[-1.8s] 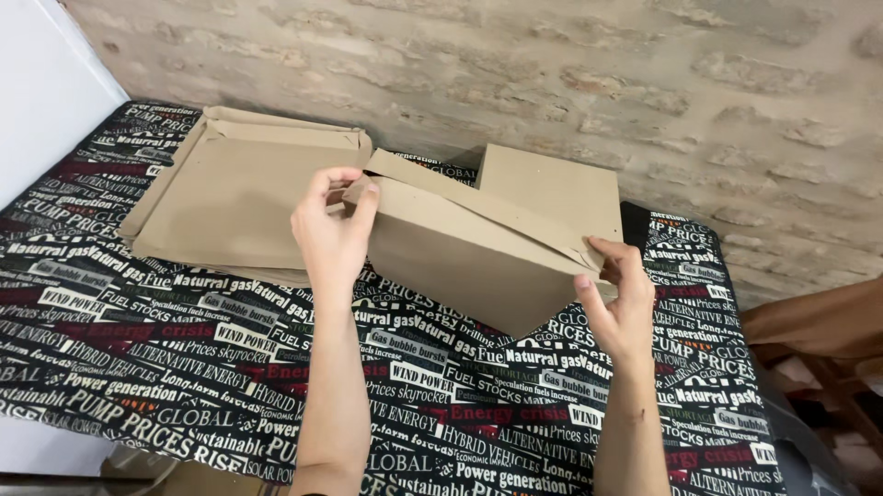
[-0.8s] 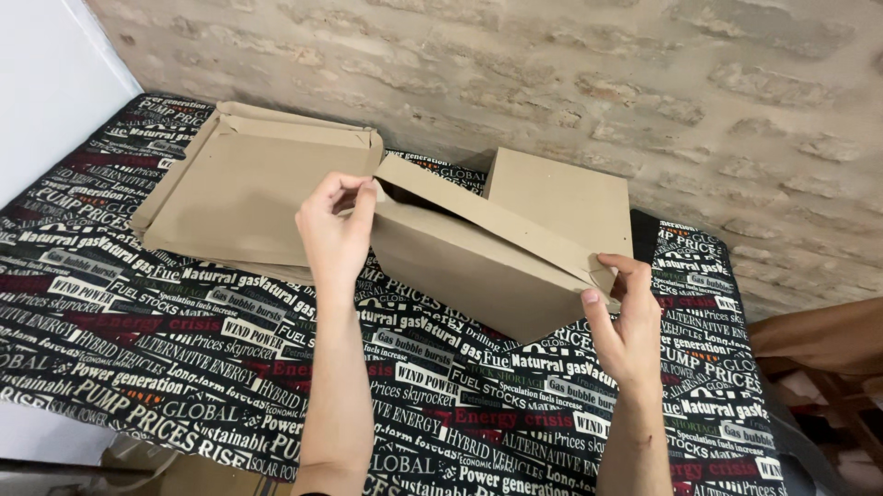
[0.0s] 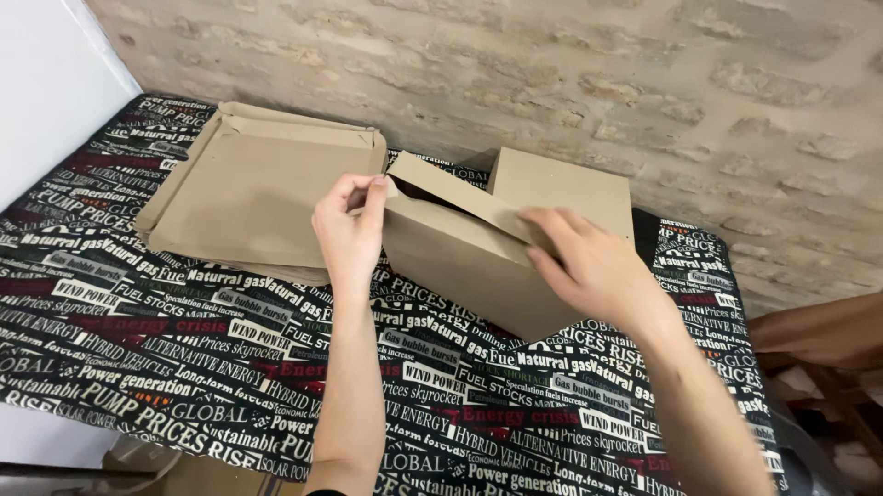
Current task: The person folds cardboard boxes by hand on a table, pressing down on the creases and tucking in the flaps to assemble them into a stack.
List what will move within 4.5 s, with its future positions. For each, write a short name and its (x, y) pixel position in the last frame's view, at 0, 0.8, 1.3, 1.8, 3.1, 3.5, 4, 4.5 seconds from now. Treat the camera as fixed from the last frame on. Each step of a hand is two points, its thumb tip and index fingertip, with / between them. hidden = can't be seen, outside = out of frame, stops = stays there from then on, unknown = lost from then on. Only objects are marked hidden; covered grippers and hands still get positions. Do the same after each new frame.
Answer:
brown cardboard pizza box: (476, 255) (507, 275) (495, 328) (468, 353) (449, 332) (449, 341) (445, 336) (438, 334)
left hand: (379, 181)/(385, 181) (414, 248)/(400, 244) (392, 471)/(357, 439) (367, 392)/(360, 362) (390, 300)/(381, 273) (355, 434)/(378, 342) (349, 400)/(356, 352) (335, 383)/(342, 342)
right hand: (537, 246)/(527, 211) (540, 259)/(533, 211) (647, 268)/(622, 215) (621, 339)/(616, 337) (513, 444)/(515, 428) (516, 444)/(526, 425) (519, 453)/(520, 430) (500, 454)/(513, 437)

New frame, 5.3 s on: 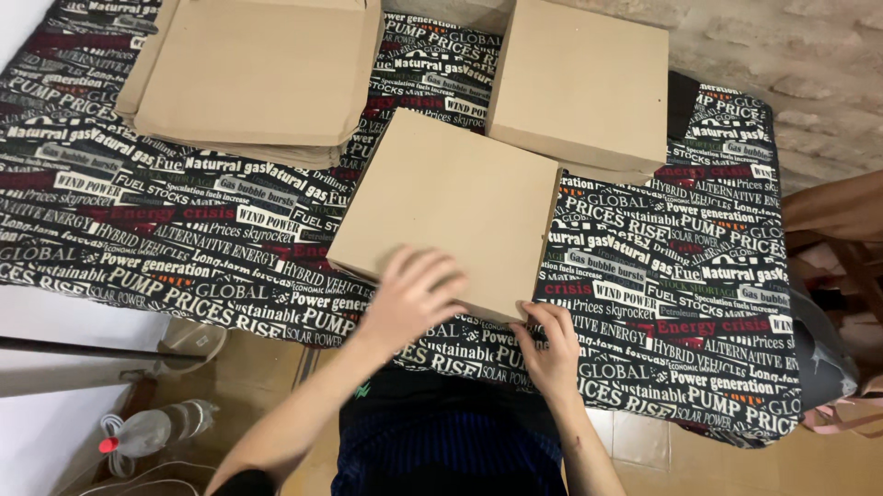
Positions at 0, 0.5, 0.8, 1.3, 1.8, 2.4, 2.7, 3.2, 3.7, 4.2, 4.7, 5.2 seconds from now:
brown cardboard pizza box: (448, 214) (446, 212) (450, 215) (451, 216) (506, 202) (489, 245) (529, 184) (581, 108) (596, 77) (597, 68) stops
stack of assembled cardboard boxes: (582, 90) (582, 90) (582, 90) (582, 90) (582, 90) (582, 90) (582, 90) (582, 90) (582, 90) (582, 90) (584, 156) (582, 158)
left hand: (465, 305)/(467, 277) (482, 316)/(485, 286) (435, 298)/(426, 252) (383, 245)/(347, 204) (406, 248)/(360, 198) (397, 276)/(387, 199) (451, 210)/(428, 159) (524, 144)/(489, 98) (533, 140)/(529, 104) (534, 136)/(524, 89) (521, 116)/(497, 86) (521, 122)/(495, 85)
right hand: (516, 321)/(526, 302) (512, 325)/(517, 310) (511, 322)/(514, 306) (509, 309)/(535, 266) (598, 301)/(603, 258) (579, 306)/(610, 257) (628, 262)/(632, 229) (644, 199)/(672, 176) (642, 163)/(669, 137) (637, 163)/(693, 130) (655, 163)/(669, 142) (647, 163)/(667, 140)

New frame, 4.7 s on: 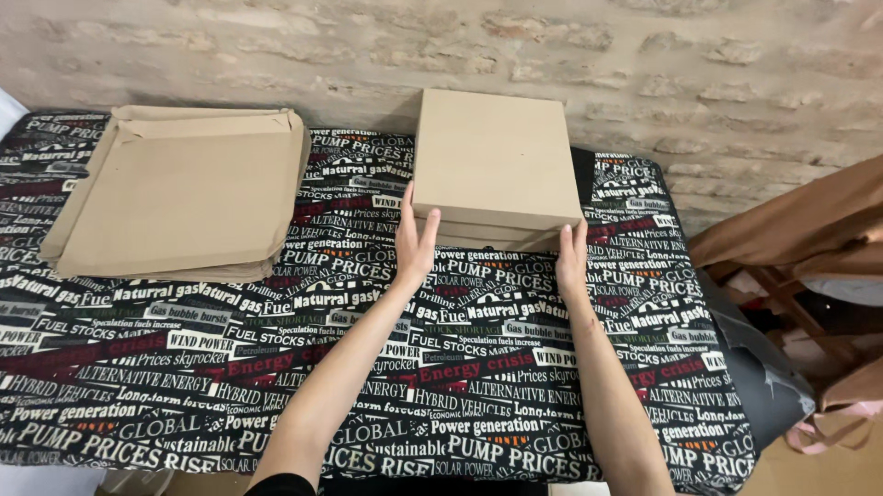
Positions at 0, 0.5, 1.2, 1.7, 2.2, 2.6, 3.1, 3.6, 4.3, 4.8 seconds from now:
brown cardboard pizza box: (495, 157) (494, 156) (481, 160) (475, 159) (479, 156) (480, 156) (468, 155) (465, 155) (466, 144) (473, 138)
stack of assembled cardboard boxes: (494, 236) (494, 236) (482, 239) (475, 238) (473, 237) (474, 237) (469, 235) (467, 234) (468, 225) (528, 235)
left hand: (435, 207)/(413, 182) (438, 210)/(411, 181) (440, 215)/(405, 195) (429, 221)/(391, 195) (426, 227)/(386, 195) (429, 232)/(388, 195) (428, 230)/(386, 199) (432, 234)/(382, 194) (414, 210)/(379, 174) (401, 203)/(359, 169)
right hand: (569, 226)/(577, 206) (563, 227)/(575, 204) (552, 227)/(564, 208) (536, 234)/(545, 213) (516, 248)/(551, 208) (520, 246)/(550, 215) (516, 242)/(536, 232) (513, 244)/(541, 223) (532, 213)/(547, 189) (530, 226)/(569, 192)

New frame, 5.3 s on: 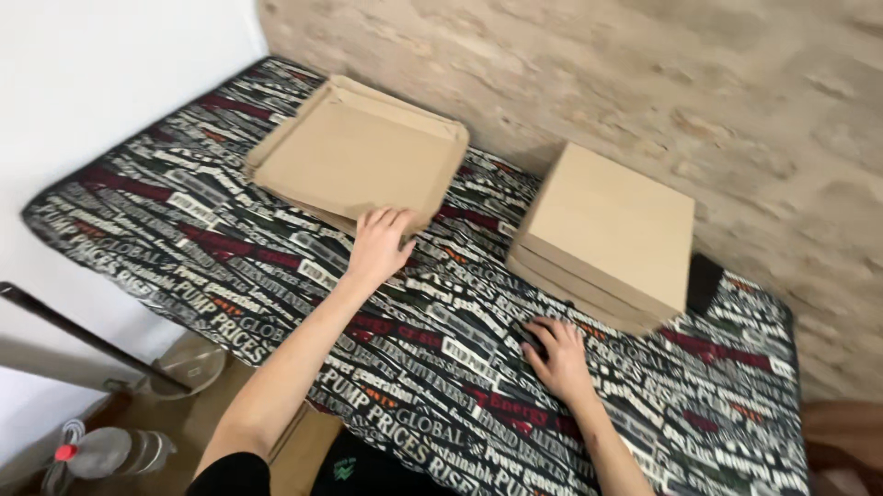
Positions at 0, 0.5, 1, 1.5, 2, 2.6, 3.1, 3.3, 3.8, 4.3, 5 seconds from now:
foldable cardboard tray blank: (359, 154) (353, 148) (448, 131) (585, 209) (620, 218) (639, 229) (620, 219) (616, 221) (604, 220) (643, 234) (683, 260)
left hand: (416, 242)/(421, 214) (404, 217)/(408, 211) (396, 183)/(404, 177) (566, 281)/(558, 277) (583, 296)/(565, 292) (592, 302)/(587, 296) (587, 310)/(583, 317) (590, 306)/(589, 304) (503, 230)/(485, 235) (494, 189)/(489, 192) (600, 310)/(584, 305)
right hand: (521, 345)/(521, 326) (524, 342)/(526, 321) (530, 325)/(531, 304) (620, 283)/(614, 258) (628, 290)/(630, 279) (616, 305)/(621, 295) (588, 311)/(589, 297) (591, 312)/(591, 300) (738, 317)/(749, 298) (702, 314)/(697, 307) (616, 323)/(606, 318)

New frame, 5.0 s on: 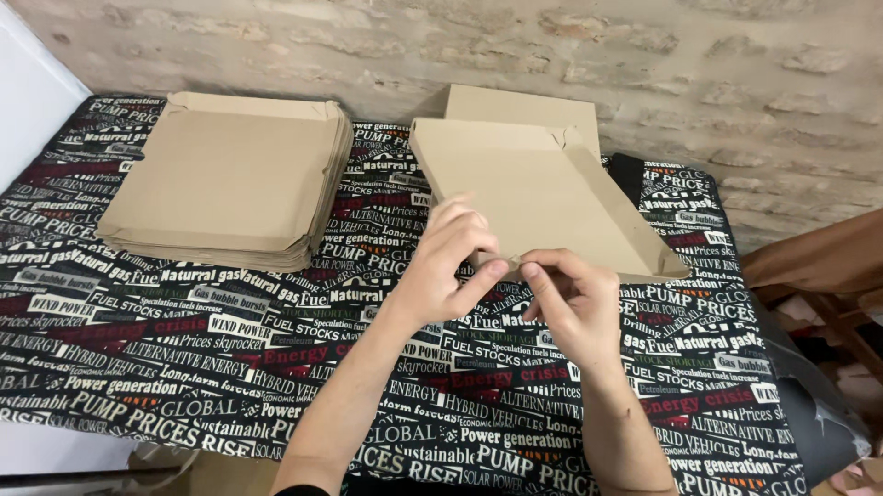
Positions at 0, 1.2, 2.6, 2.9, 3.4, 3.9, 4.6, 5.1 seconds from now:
foldable cardboard tray blank: (538, 200) (523, 196) (506, 185) (499, 185) (551, 182) (553, 192) (540, 195) (507, 177)
left hand: (507, 263)/(493, 261) (501, 270)/(478, 275) (389, 205)/(384, 204) (367, 178)/(363, 181) (496, 248)/(495, 203) (501, 250)/(481, 232) (497, 272)/(493, 264) (457, 234)/(450, 229)
right hand: (532, 266)/(520, 265) (511, 279)/(493, 269) (684, 241)/(660, 211) (637, 233)/(617, 216) (578, 243)/(576, 232) (562, 250)/(559, 244) (542, 260)/(538, 258) (603, 248)/(598, 233)

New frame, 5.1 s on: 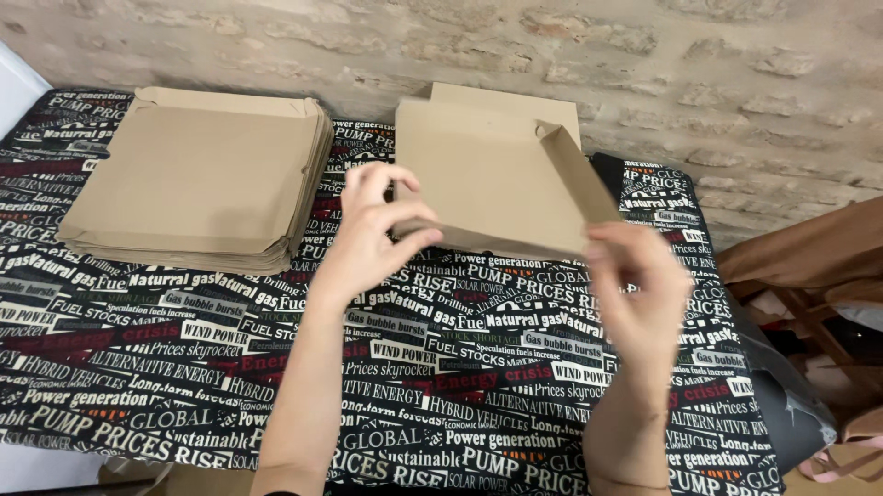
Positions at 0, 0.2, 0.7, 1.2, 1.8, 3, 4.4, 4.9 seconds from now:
foldable cardboard tray blank: (494, 179) (490, 167) (510, 200) (526, 181) (526, 177) (529, 188) (514, 181) (498, 165)
left hand: (444, 236)/(437, 231) (417, 219)/(409, 224) (380, 180)/(375, 178) (492, 239)/(490, 218) (486, 238)/(487, 236) (493, 279)/(497, 250) (477, 267)/(468, 246) (420, 225)/(422, 210)
right hand: (589, 250)/(585, 235) (674, 226)/(654, 215) (602, 275)/(584, 253) (554, 241)/(558, 236) (554, 234)/(558, 231) (513, 253)/(514, 251) (514, 248)/(511, 248) (568, 255)/(565, 248)

